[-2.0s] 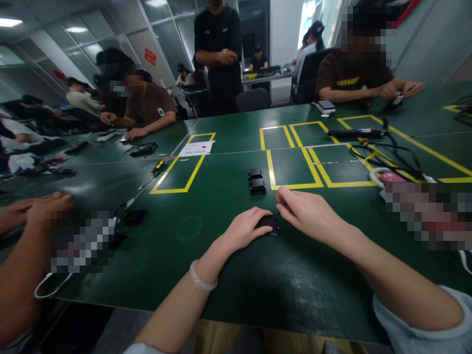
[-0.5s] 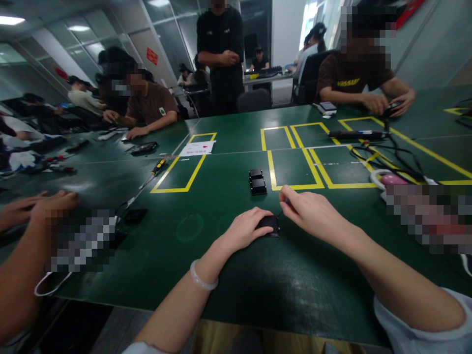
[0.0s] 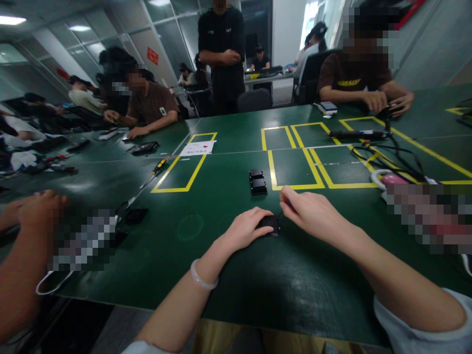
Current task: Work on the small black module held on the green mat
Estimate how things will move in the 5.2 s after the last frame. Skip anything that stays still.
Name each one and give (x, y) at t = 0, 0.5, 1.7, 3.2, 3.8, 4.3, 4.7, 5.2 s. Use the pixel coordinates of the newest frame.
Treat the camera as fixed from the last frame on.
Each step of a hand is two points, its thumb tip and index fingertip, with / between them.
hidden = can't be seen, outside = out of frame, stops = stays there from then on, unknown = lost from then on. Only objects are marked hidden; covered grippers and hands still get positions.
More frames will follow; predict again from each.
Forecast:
right hand: (282, 204)/(282, 203) (285, 201)/(278, 182) (282, 205)/(283, 205) stops

